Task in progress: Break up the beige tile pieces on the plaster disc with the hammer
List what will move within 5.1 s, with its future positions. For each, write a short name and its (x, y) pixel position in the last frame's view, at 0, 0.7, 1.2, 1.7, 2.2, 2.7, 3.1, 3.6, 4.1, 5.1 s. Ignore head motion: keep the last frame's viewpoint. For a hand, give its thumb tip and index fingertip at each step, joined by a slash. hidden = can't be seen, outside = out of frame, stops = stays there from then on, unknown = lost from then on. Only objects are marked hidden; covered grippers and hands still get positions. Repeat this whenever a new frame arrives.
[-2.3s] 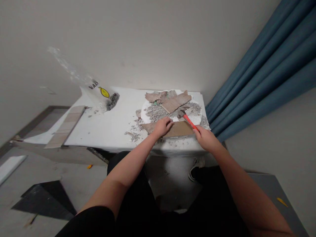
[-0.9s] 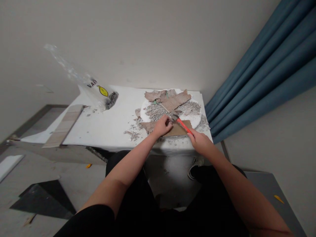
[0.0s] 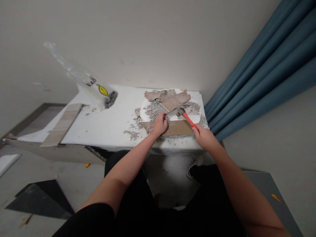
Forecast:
claw hammer with red and black handle: (191, 122) (185, 119) stops
left hand: (164, 121)/(167, 115) (190, 172)/(191, 165) (188, 213)/(194, 205) (190, 214)/(199, 204) (193, 206)/(200, 199) (175, 187)/(178, 178) (175, 186)/(182, 177) (176, 188)/(181, 179) (174, 185)/(180, 174) (174, 187)/(179, 178)
right hand: (193, 129)/(192, 129) (177, 121)/(177, 123) (156, 147)/(154, 164) (166, 144)/(161, 166) (168, 146)/(172, 155) (174, 125)/(174, 127) stops

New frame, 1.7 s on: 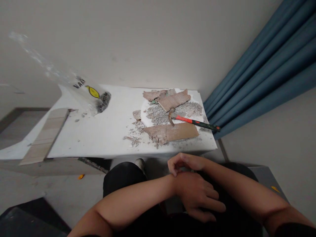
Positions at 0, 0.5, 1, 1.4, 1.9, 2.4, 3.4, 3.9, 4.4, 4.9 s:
left hand: (214, 224)/(219, 211) (213, 214)/(218, 205) (185, 191)/(186, 181) (186, 191)/(190, 179) (187, 192)/(189, 182) (185, 190)/(188, 177) (185, 192)/(187, 181) (190, 191)/(188, 182) (184, 193)/(187, 181) (182, 190)/(188, 178)
right hand: (184, 154)/(177, 177) (183, 155)/(185, 162) (178, 128)/(179, 129) stops

